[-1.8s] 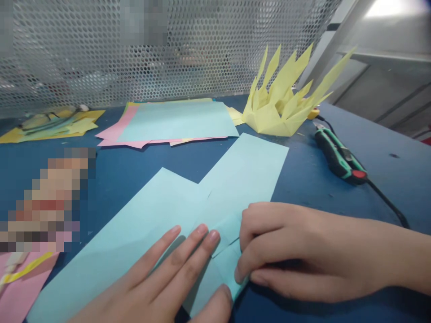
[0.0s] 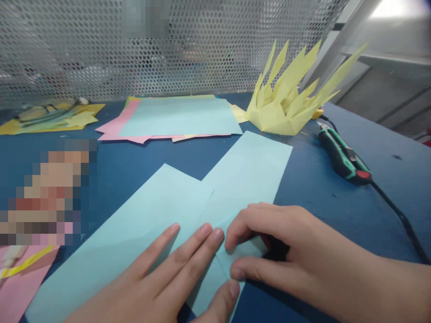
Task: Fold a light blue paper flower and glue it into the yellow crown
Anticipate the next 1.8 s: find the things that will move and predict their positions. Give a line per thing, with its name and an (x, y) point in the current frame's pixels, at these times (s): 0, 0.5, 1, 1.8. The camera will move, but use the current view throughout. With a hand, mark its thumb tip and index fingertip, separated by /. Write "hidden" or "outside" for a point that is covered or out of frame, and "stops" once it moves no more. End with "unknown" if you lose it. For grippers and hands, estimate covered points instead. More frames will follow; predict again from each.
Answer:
small folded light blue paper: (232, 255) (233, 253) (233, 250) (235, 245)
left hand: (200, 303)/(230, 283) (183, 297)/(228, 277) (181, 292)/(226, 272) (201, 302)/(233, 273)
right hand: (234, 261)/(229, 253) (234, 263)/(227, 259) (233, 267)/(229, 248) (241, 241)/(249, 244)

